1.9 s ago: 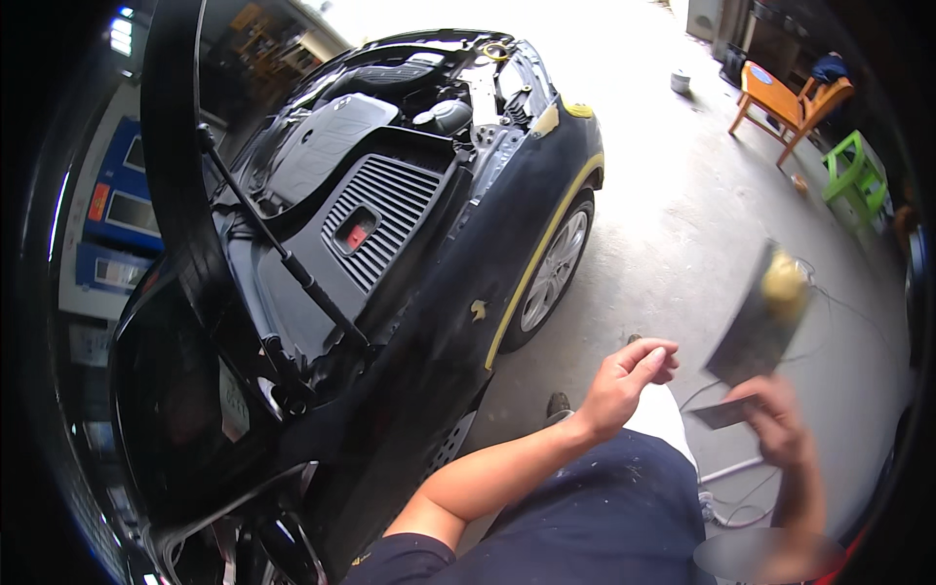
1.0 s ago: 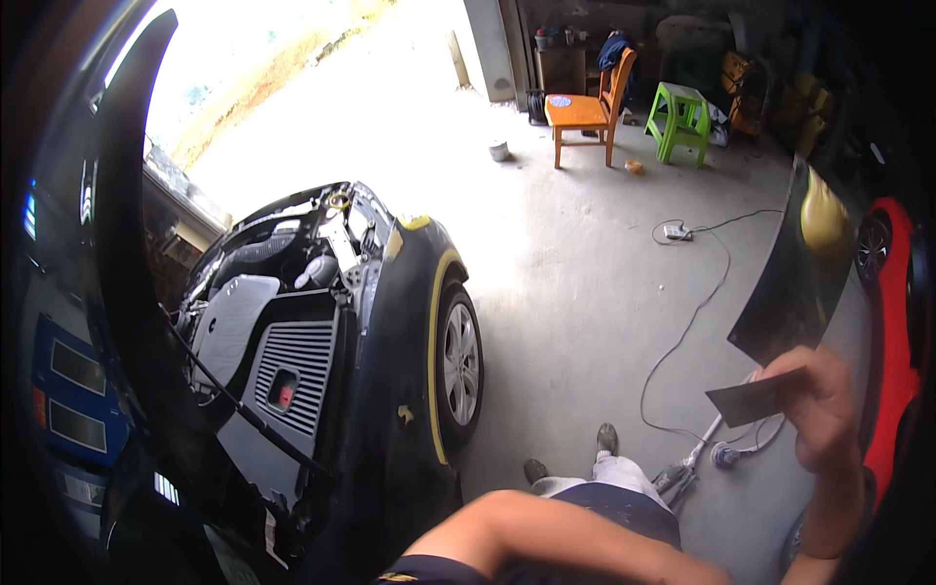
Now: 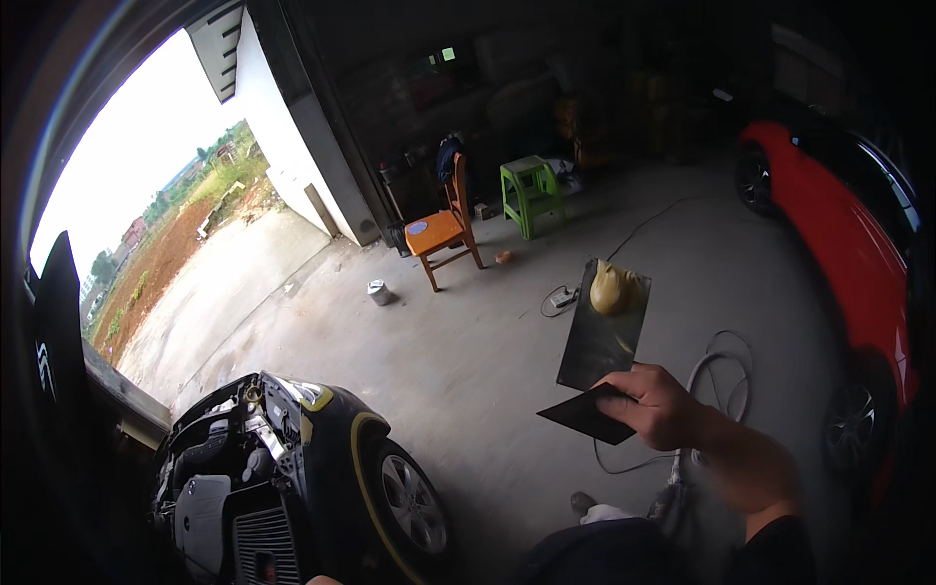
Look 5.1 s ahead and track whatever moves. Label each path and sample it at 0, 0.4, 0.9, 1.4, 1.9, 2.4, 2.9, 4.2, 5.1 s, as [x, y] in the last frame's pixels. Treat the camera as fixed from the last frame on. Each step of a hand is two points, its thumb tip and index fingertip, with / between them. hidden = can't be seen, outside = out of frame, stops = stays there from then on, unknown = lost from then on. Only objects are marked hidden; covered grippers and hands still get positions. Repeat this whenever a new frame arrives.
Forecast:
metal plate with yellow putty: [604, 328] [660, 382] [548, 434] [568, 479] [552, 494] [544, 500] [544, 501] [534, 512] [543, 510]
flat metal putty scraper: [591, 414] [652, 459] [552, 490] [563, 532] [546, 543] [536, 553] [535, 556] [535, 564] [536, 564]
left hand: outside outside outside [374, 532]/[356, 509] [382, 557]/[362, 532] outside/[425, 584] outside [388, 566]/[363, 543] outside
right hand: [602, 404]/[599, 403] [660, 448]/[653, 448] [560, 484]/[553, 484] [566, 528]/[568, 525] [550, 538]/[551, 537] [546, 548]/[541, 547] [547, 552]/[537, 551] [544, 560]/[537, 559] [546, 561]/[538, 561]

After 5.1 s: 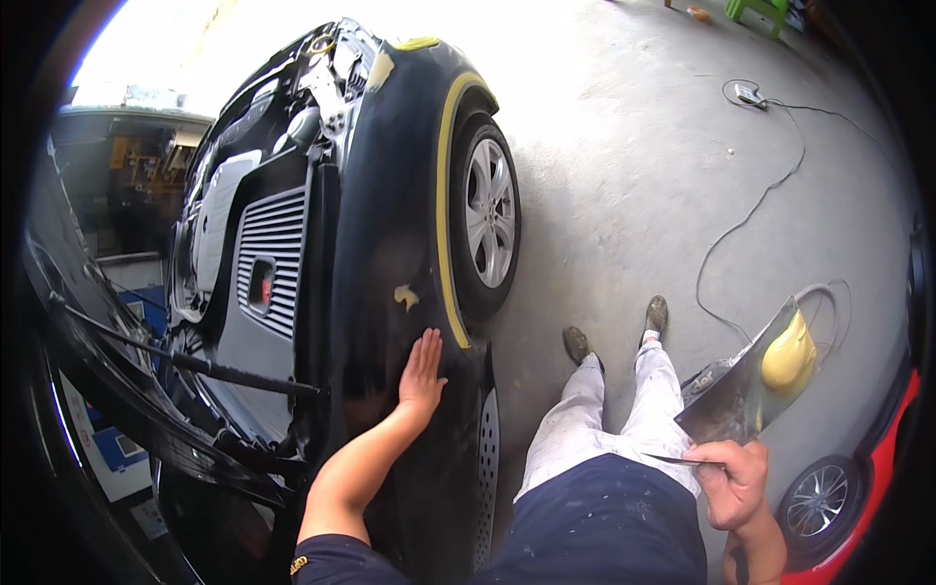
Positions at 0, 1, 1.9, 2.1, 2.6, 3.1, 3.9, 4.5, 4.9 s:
metal plate with yellow putty: [752, 380] [781, 236] outside outside outside outside outside [549, 2] [480, 34]
flat metal putty scraper: [683, 461] [767, 348] [633, 13] outside outside outside [562, 4] [558, 31] [494, 46]
left hand: [445, 372]/[438, 331] [604, 345]/[592, 363] [453, 158]/[413, 148] [420, 162]/[375, 131] [427, 22]/[397, 21] [613, 249]/[644, 278] [427, 80]/[379, 69] [480, 114]/[460, 98] [455, 65]/[469, 72]
right hand: [698, 466]/[690, 459] [786, 349]/[780, 346] [655, 10]/[633, 3] outside outside outside outside [580, 20]/[557, 20] [510, 37]/[492, 39]

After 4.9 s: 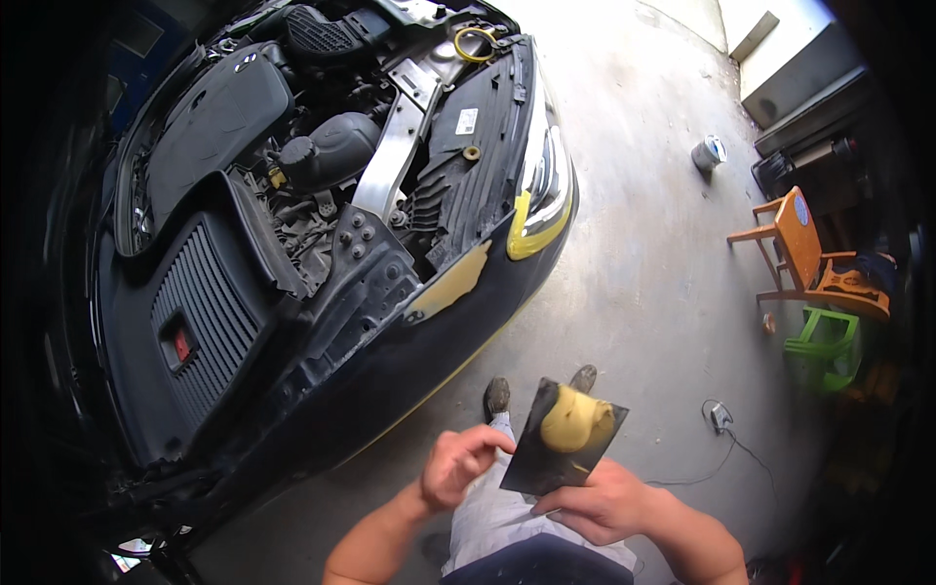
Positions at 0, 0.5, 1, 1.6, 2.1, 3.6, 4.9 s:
metal plate with yellow putty: [563, 439] [485, 377] [434, 441] [257, 371] [273, 362] [271, 367] [267, 375]
flat metal putty scraper: [535, 512] [601, 338] [511, 407] [442, 344] [440, 323] [447, 305] [493, 278]
left hand: [497, 460]/[505, 450] [480, 412]/[489, 397] [438, 474]/[444, 458] [271, 407]/[263, 372] [280, 401]/[277, 367] [282, 406]/[272, 371] [278, 410]/[268, 377]
right hand: [557, 514]/[542, 510] [618, 350]/[609, 331] [530, 430]/[495, 437] [468, 364]/[419, 366] [462, 349]/[415, 347] [468, 339]/[418, 332] [512, 309]/[465, 301]

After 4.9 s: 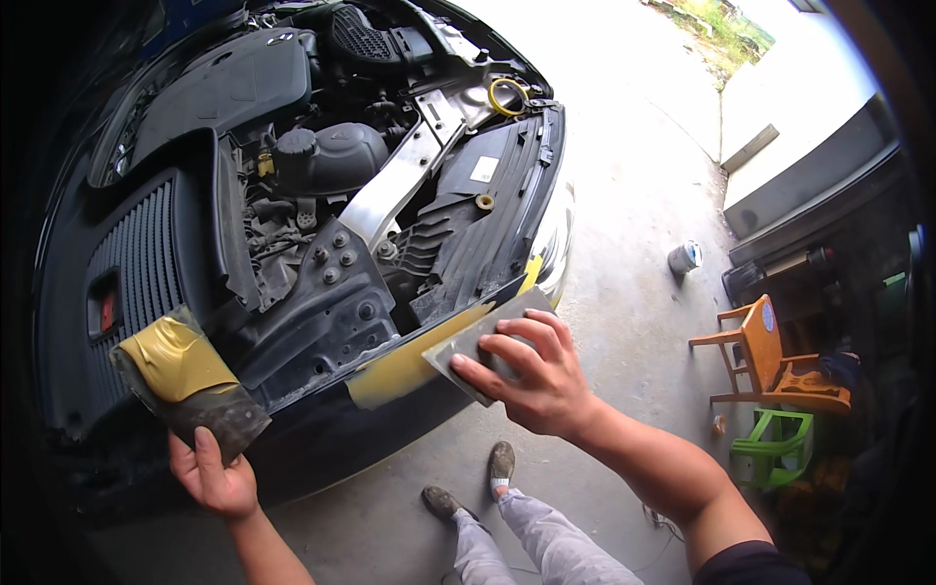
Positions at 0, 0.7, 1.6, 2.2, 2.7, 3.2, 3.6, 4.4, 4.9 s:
metal plate with yellow putty: [190, 385] [190, 388] [190, 391] [191, 391] [197, 389] [446, 482] [410, 450] [175, 377] [178, 384]
flat metal putty scraper: [490, 344] [495, 367] [477, 358] [474, 381] [426, 379] [491, 473] [461, 464] [426, 377] [422, 392]
left hand: [194, 433]/[191, 388] [194, 438]/[182, 393] [198, 440]/[188, 393] [198, 442]/[185, 396] [203, 441]/[195, 392] [422, 499]/[428, 473] [392, 507]/[388, 468] [167, 416]/[164, 370] [169, 426]/[162, 376]
right hand: [501, 383]/[456, 363] [493, 403]/[465, 387] [483, 396]/[445, 377] [476, 413]/[443, 403] [432, 418]/[388, 396] [524, 490]/[476, 466] [475, 517]/[425, 515] [427, 423]/[371, 402] [424, 439]/[372, 422]

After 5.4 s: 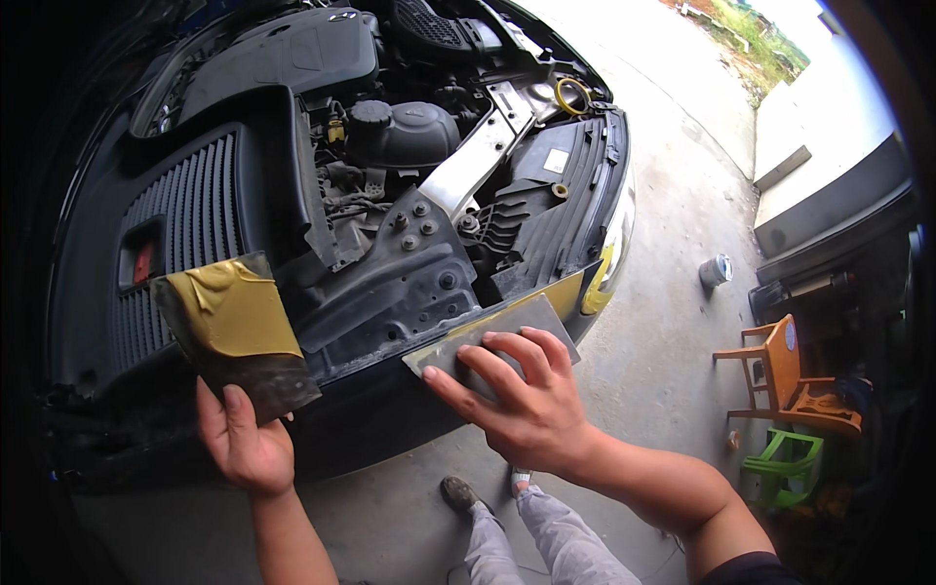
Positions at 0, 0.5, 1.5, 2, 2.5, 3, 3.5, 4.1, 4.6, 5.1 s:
metal plate with yellow putty: [237, 336] [239, 339] [228, 346] [223, 350] [220, 349] [213, 352] [213, 354] [217, 367] [498, 465] [349, 484]
flat metal putty scraper: [491, 351] [499, 386] [545, 353] [531, 342] [567, 320] [547, 359] [556, 310] [570, 352] [600, 426] [508, 360]
left hand: [223, 392]/[219, 332] [222, 389]/[220, 334] [210, 396]/[205, 343] [206, 398]/[201, 348] [204, 399]/[199, 349] [203, 404]/[195, 355] [202, 406]/[195, 358] [208, 412]/[201, 360] [470, 484]/[474, 451] [338, 507]/[331, 470]
right hand: [482, 404]/[437, 373] [490, 431]/[450, 409] [542, 396]/[513, 368] [521, 391]/[490, 370] [559, 361]/[530, 334] [534, 398]/[511, 381] [543, 352]/[525, 325] [574, 385]/[558, 355] [616, 457]/[603, 405] [505, 408]/[463, 388]

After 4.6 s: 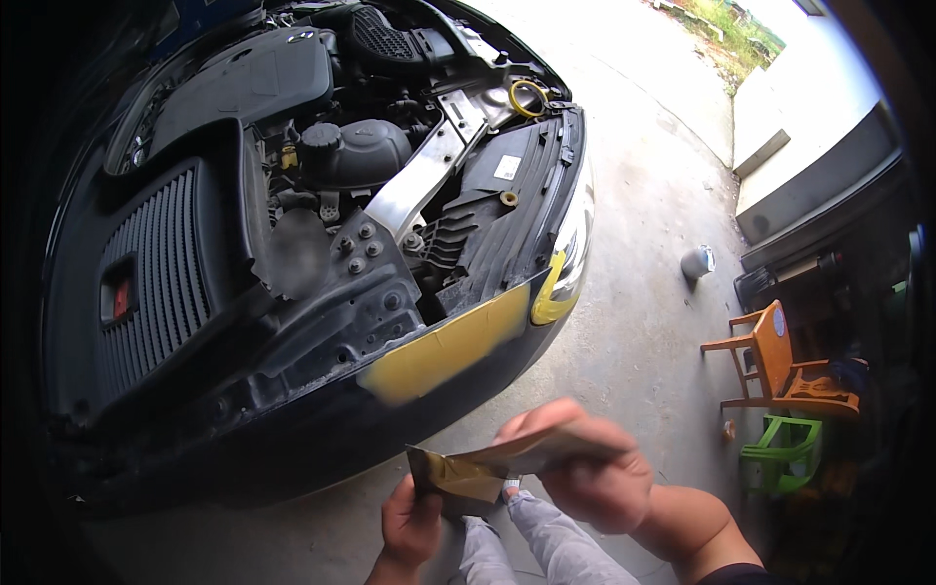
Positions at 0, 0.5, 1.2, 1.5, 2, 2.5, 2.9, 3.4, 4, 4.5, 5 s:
metal plate with yellow putty: [458, 480] [316, 501] [332, 502] [363, 498] [441, 476] [466, 486] [433, 484] [429, 489] [449, 492] [425, 471] [445, 468]
flat metal putty scraper: [534, 448] [450, 380] [440, 382] [467, 406] [507, 461] [542, 422] [494, 354] [478, 338] [517, 381] [573, 358] [563, 289]
left hand: [431, 499]/[434, 467] [307, 523]/[299, 488] [323, 524]/[315, 484] [355, 523]/[347, 482] [427, 496]/[434, 462] [444, 504]/[446, 470] [422, 510]/[414, 472] [418, 513]/[410, 475] [442, 511]/[437, 479] [421, 496]/[408, 460] [437, 493]/[428, 458]
right hand: [558, 477]/[531, 429] [454, 426]/[404, 409] [444, 427]/[396, 412] [473, 444]/[431, 424] [544, 462]/[510, 453] [562, 423]/[546, 405] [510, 389]/[475, 381] [496, 374]/[456, 366] [545, 403]/[516, 389] [578, 375]/[569, 344] [557, 327]/[538, 293]

